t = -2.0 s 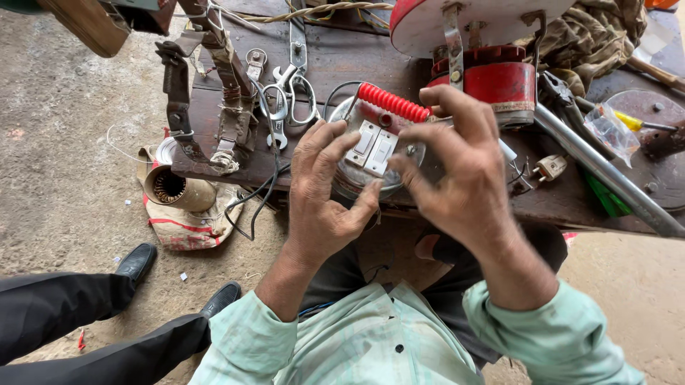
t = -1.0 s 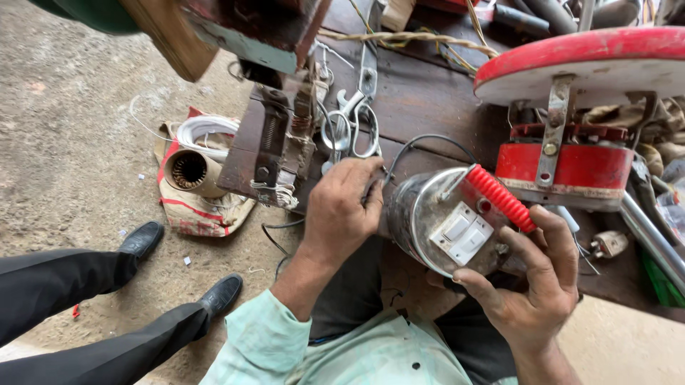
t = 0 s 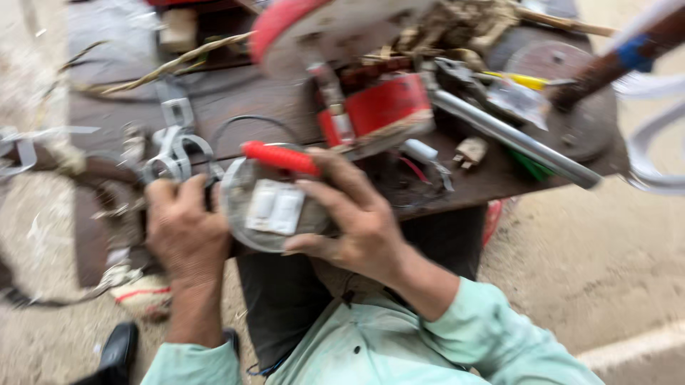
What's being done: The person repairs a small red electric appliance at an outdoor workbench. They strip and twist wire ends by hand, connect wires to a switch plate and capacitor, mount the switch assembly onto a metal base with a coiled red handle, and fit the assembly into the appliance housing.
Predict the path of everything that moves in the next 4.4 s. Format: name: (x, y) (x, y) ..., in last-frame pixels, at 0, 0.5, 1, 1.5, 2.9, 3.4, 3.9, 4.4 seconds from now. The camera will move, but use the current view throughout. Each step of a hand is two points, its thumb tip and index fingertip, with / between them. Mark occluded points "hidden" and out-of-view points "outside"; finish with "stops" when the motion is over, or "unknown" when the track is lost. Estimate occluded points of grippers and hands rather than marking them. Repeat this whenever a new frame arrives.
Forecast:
round metal switch base with coiled red handle: (278, 200) (270, 192) (270, 192) (270, 192) (280, 190) (285, 188) (313, 186) (310, 189)
red motor appliance with round red and white plate: (359, 75) (359, 75) (359, 75) (359, 75) (334, 65) (347, 62) (335, 63) (335, 63)
hammer with steel tube handle: (503, 134) (503, 134) (478, 82) (472, 89) (483, 98) stops
left hand: (222, 187)/(203, 181) (213, 203)/(181, 176) (216, 208)/(179, 190) (215, 213)/(184, 186) (306, 243)/(243, 198) (311, 243)/(248, 198) (331, 230)/(287, 198) (244, 233)/(218, 208)
right hand: (289, 246)/(305, 181) (498, 158)/(548, 127) (508, 119)/(540, 98) (487, 120)/(518, 106) (365, 116)/(380, 49) (423, 37)/(406, 24) (296, 227)/(293, 161) (298, 236)/(284, 178)

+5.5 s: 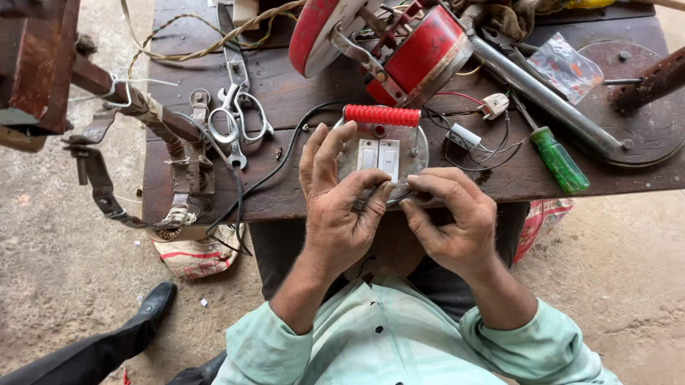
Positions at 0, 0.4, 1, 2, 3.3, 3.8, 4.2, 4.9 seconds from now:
left hand: (391, 189)/(385, 179) (390, 185)/(389, 176) (387, 181)/(386, 170) (373, 186)/(375, 166) (302, 176)/(299, 167) (311, 152)/(306, 148) (387, 146)/(388, 131) (391, 145)/(392, 127)
right hand: (406, 202)/(416, 181) (407, 197)/(416, 177) (402, 200)/(410, 177) (402, 196)/(390, 171) (395, 194)/(389, 169) (398, 195)/(408, 156) (404, 197)/(419, 158) (405, 196)/(421, 160)

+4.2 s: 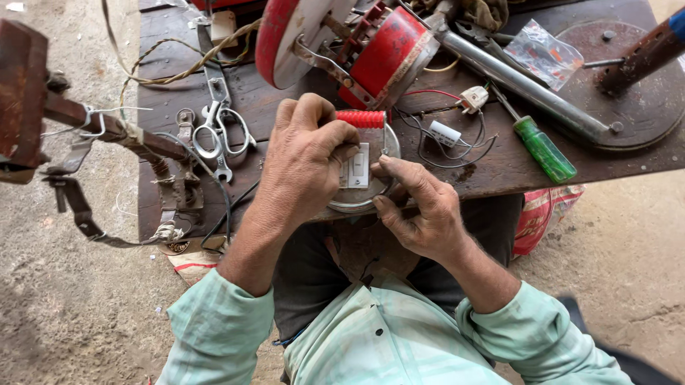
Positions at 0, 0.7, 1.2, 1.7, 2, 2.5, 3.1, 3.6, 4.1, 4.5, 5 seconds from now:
round metal switch base with coiled red handle: (359, 160) (363, 160) (362, 162) (361, 163) (360, 165) (342, 160) (343, 167) (345, 172) stops
yellow screwdriver: outside outside outside outside outside outside (494, 27) (382, 133) (364, 130) stops
left hand: (354, 150)/(353, 136) (360, 149)/(360, 131) (356, 163)/(362, 136) (358, 178)/(367, 150) (357, 180)/(371, 141) (344, 186)/(341, 126) (356, 200)/(343, 116) (357, 200)/(346, 115) (357, 200)/(344, 112) (358, 200)/(345, 120) (352, 201)/(324, 113)
right hand: (377, 200)/(385, 160) (378, 198)/(388, 162) (379, 200)/(388, 164) (470, 139)/(479, 116) outside (537, 1)/outside (495, 52)/(484, 39) (422, 160)/(370, 151) (403, 162)/(346, 146) (390, 152)/(328, 134) (374, 144)/(320, 118)

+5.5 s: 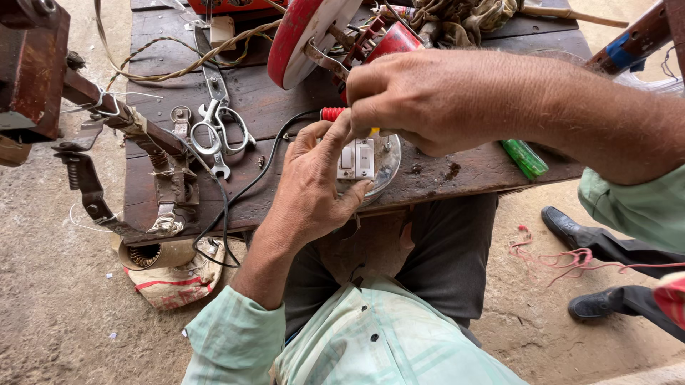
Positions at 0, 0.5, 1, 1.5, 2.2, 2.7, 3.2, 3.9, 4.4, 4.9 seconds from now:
yellow screwdriver: (375, 129) (369, 123) (365, 114) (364, 123) (358, 120) (360, 103) (360, 105) (355, 121) (364, 127) (393, 125)
left hand: (366, 189)/(350, 105) (369, 184)/(345, 99) (365, 187)/(347, 98) (357, 181)/(341, 99) (358, 182)/(342, 100) (356, 184)/(340, 94) (353, 181)/(340, 94) (352, 183)/(339, 94) (356, 183)/(341, 97) (355, 187)/(361, 119)
right hand: (409, 140)/(351, 130) (403, 127)/(374, 118) (394, 119)/(376, 102) (376, 115)/(372, 91) (367, 112)/(356, 88) (373, 116)/(359, 93) (387, 104)/(367, 86) (367, 116)/(367, 93) (370, 116)/(365, 91) (386, 135)/(385, 105)

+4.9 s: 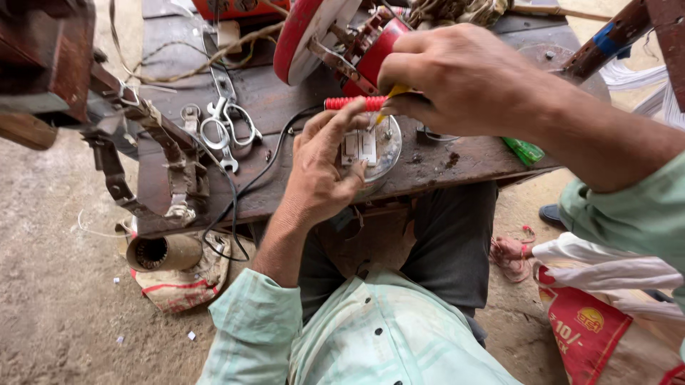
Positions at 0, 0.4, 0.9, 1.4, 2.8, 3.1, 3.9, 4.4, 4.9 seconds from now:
yellow screwdriver: (392, 98) (379, 144) (373, 146) hidden (373, 143) (371, 142) (372, 141) (375, 134) (371, 138)
left hand: (358, 170)/(362, 102) (356, 172)/(373, 145) (358, 173)/(370, 149) (358, 173)/(371, 149) (358, 169)/(356, 116) (358, 171)/(348, 105) (379, 187)/(351, 104) (380, 186)/(354, 112) (377, 186)/(350, 104)
right hand: (385, 115)/(384, 86) (399, 146)/(380, 129) (393, 149)/(364, 133) (390, 140)/(381, 126) (391, 138)/(371, 115) (380, 135)/(356, 112) (385, 136)/(364, 114) (374, 151)/(350, 111) (382, 139)/(348, 109)

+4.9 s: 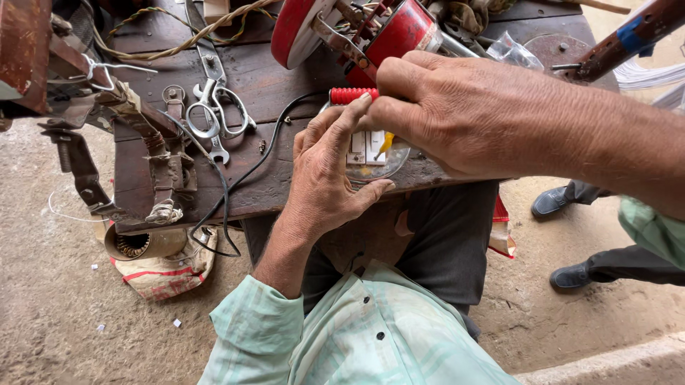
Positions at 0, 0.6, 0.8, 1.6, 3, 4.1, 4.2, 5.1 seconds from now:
yellow screwdriver: (387, 139) (385, 145) (399, 133) (388, 146) (393, 112) hidden hidden (463, 6)
left hand: (386, 187)/(364, 98) (387, 188)/(366, 96) (387, 189)/(366, 97) (388, 189)/(364, 97) (387, 192)/(363, 93) (384, 188)/(355, 93) (385, 188)/(355, 93) (381, 182)/(336, 99)
right hand: (400, 141)/(363, 104) (403, 140)/(378, 108) (405, 149)/(409, 111) (413, 148)/(403, 118) (430, 107)/(407, 89) (396, 101)/(372, 95) (393, 100)/(373, 96) (452, 23)/(464, 5)

